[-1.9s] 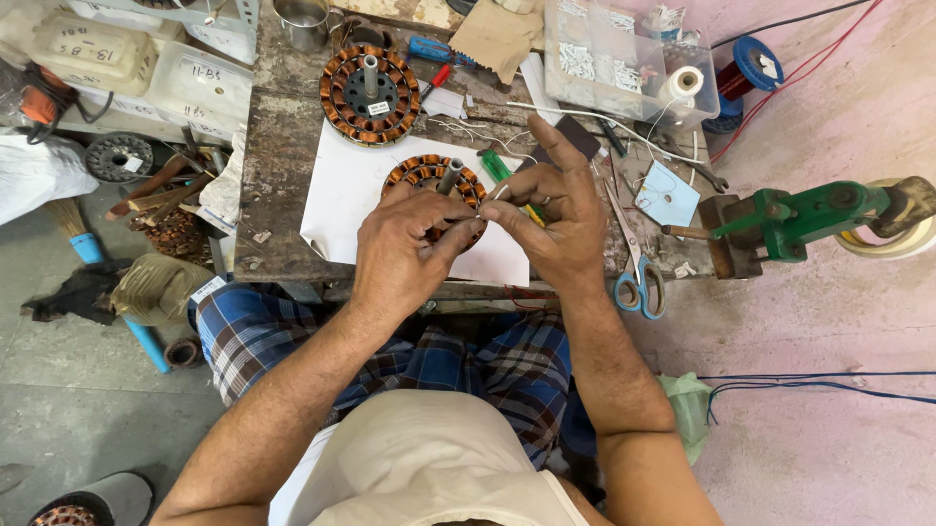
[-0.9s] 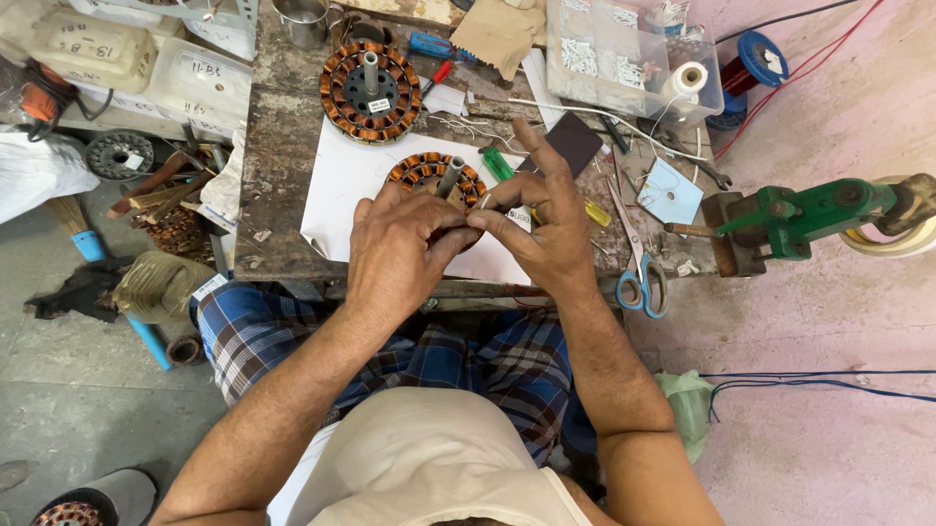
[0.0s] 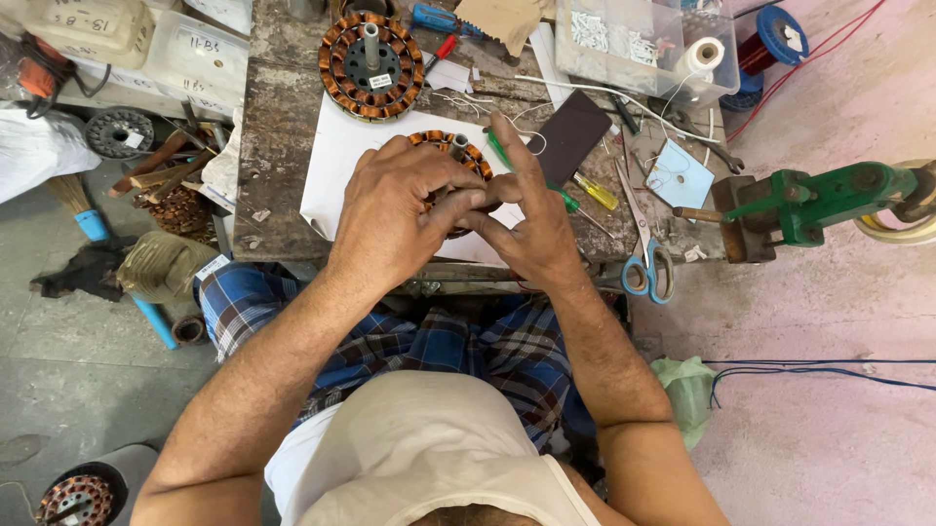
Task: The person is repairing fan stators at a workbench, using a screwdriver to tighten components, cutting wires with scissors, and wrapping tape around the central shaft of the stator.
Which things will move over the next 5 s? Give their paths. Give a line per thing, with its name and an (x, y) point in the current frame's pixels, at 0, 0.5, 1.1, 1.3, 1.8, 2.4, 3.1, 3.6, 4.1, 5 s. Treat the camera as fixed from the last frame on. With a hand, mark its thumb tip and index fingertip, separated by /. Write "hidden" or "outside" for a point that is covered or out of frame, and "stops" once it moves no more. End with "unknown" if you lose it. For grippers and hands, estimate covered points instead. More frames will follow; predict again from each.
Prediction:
thin white insulating sleeve: hidden hidden (460, 217) (460, 214) (460, 206) (459, 197) hidden hidden hidden hidden
left hand: (479, 203)/(471, 195) (480, 198)/(469, 191) (457, 210)/(436, 143) (412, 260)/(386, 148) (463, 238)/(434, 192) (461, 217)/(448, 209) (459, 212)/(447, 205) (459, 211)/(454, 198) stops
right hand: (458, 223)/(504, 120) (454, 228)/(497, 120) (478, 213)/(491, 172) (460, 212)/(469, 183) (464, 185)/(469, 178) (462, 178)/(467, 172) (462, 175)/(467, 168) (469, 180)/(475, 176) stops

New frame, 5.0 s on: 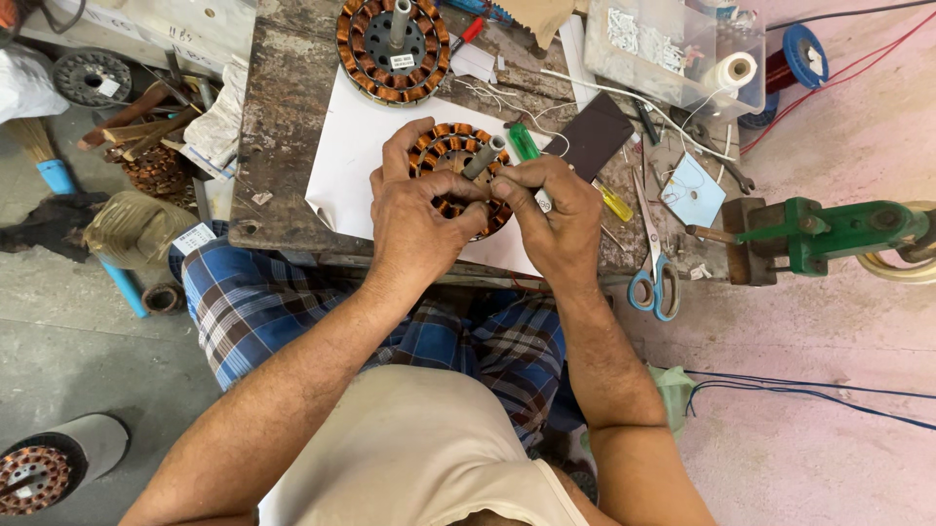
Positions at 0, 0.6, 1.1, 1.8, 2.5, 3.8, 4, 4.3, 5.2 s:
left hand: (480, 219)/(479, 202) (483, 219)/(478, 202) (483, 222)/(479, 204) (487, 222)/(481, 204) (489, 225)/(483, 207) (491, 226)/(483, 212) stops
right hand: (498, 185)/(504, 179) (512, 200)/(517, 195) (510, 204)/(513, 195) (517, 215)/(520, 208) (503, 253)/(515, 236) (523, 206)/(500, 187) (519, 218)/(496, 201) (503, 226)/(510, 220) (513, 226)/(524, 218)

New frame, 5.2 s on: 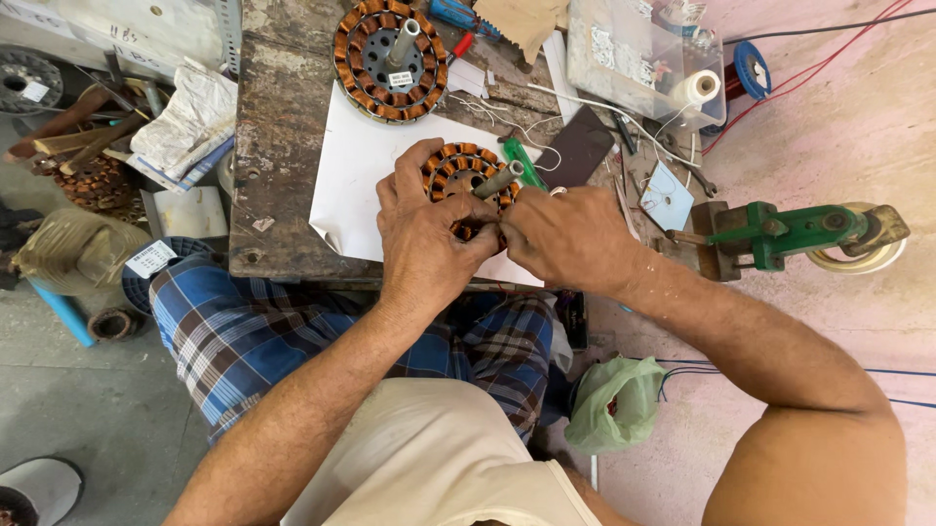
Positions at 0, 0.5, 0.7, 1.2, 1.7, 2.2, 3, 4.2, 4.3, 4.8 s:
right hand: (513, 234)/(523, 227) (532, 228)/(518, 208) (519, 234)/(514, 217) (526, 239)/(529, 221) (521, 228)/(523, 216) (514, 221)/(527, 233) (515, 230)/(523, 232) (511, 233)/(515, 218) (524, 223)/(531, 212) outside

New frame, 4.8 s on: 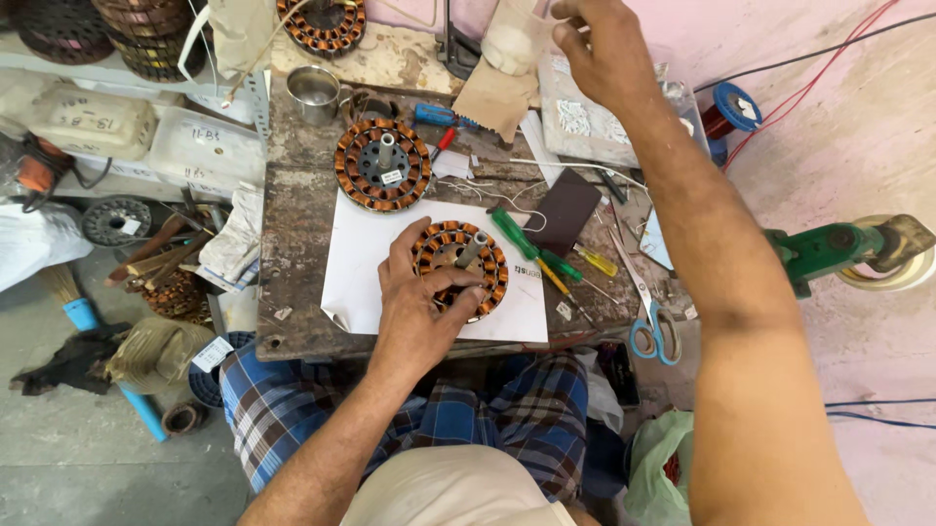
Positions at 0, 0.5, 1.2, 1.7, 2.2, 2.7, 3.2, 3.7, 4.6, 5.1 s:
short wide white insulating sleeve: hidden hidden hidden hidden hidden (531, 374) (554, 396) hidden hidden (657, 389)
left hand: (483, 298)/(479, 282) (487, 287)/(483, 273) (490, 337)/(484, 267) (489, 323)/(459, 242) (502, 342)/(450, 247) (533, 398)/(525, 358) (547, 422)/(547, 390) (609, 511)/(616, 491) outside (514, 343)/(501, 311)
right hand: (565, 29)/(562, 10) (526, 8)/(531, 8) (548, 21)/(551, 26) (544, 10)/(546, 18) unknown

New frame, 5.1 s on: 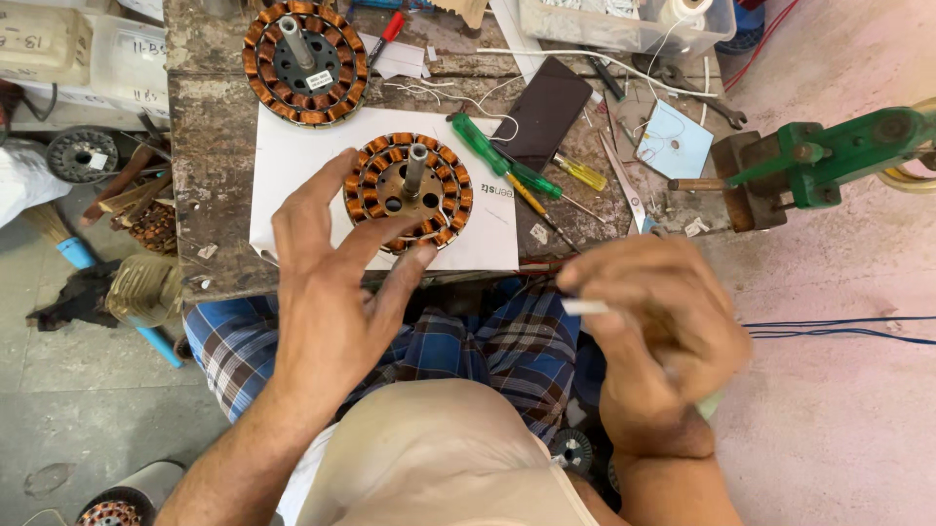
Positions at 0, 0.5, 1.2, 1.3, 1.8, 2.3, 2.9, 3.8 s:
short wide white insulating sleeve: (585, 307) (457, 212) (444, 218) (444, 218) (444, 220) (444, 221) hidden hidden
left hand: (436, 261)/(417, 225) (437, 219)/(434, 202) (429, 217)/(429, 203) (429, 217)/(429, 202) (430, 217)/(430, 203) (430, 218)/(430, 203) (392, 223)/(375, 179) (338, 211)/(330, 188)
right hand: (588, 300)/(590, 302) (466, 215)/(474, 209) (457, 219)/(466, 212) (455, 220)/(464, 213) (460, 240)/(456, 217) (460, 241)/(453, 221) (486, 206)/(481, 183) (592, 207)/(598, 192)

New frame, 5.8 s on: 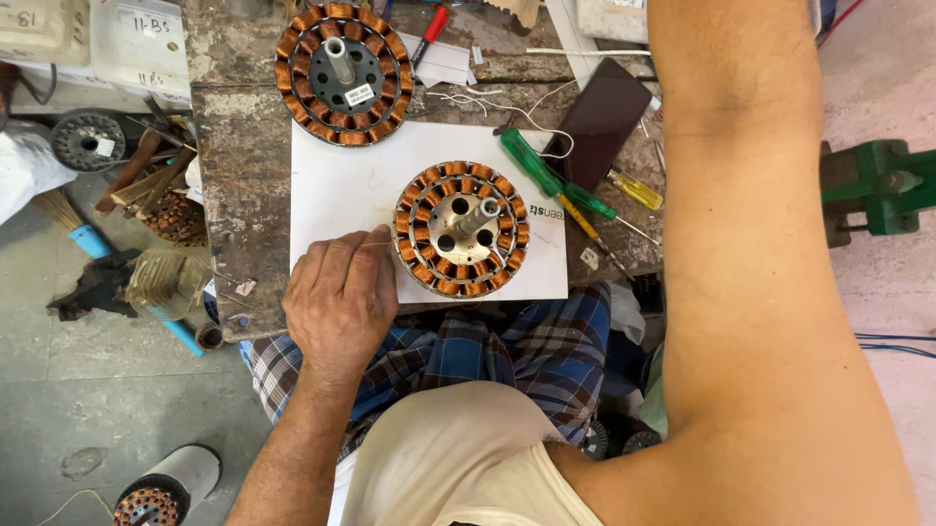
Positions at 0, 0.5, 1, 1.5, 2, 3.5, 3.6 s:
copper-wound fan stator with brass-coloured hub: (461, 229) (461, 229) (456, 225) (460, 221) (451, 211) (415, 206) (413, 206)
left hand: (382, 242)/(380, 230) (384, 242)/(386, 228) (400, 277)/(382, 240) (476, 296)/(386, 214) (425, 287)/(368, 157) (438, 280)/(334, 146) (437, 280)/(333, 145)

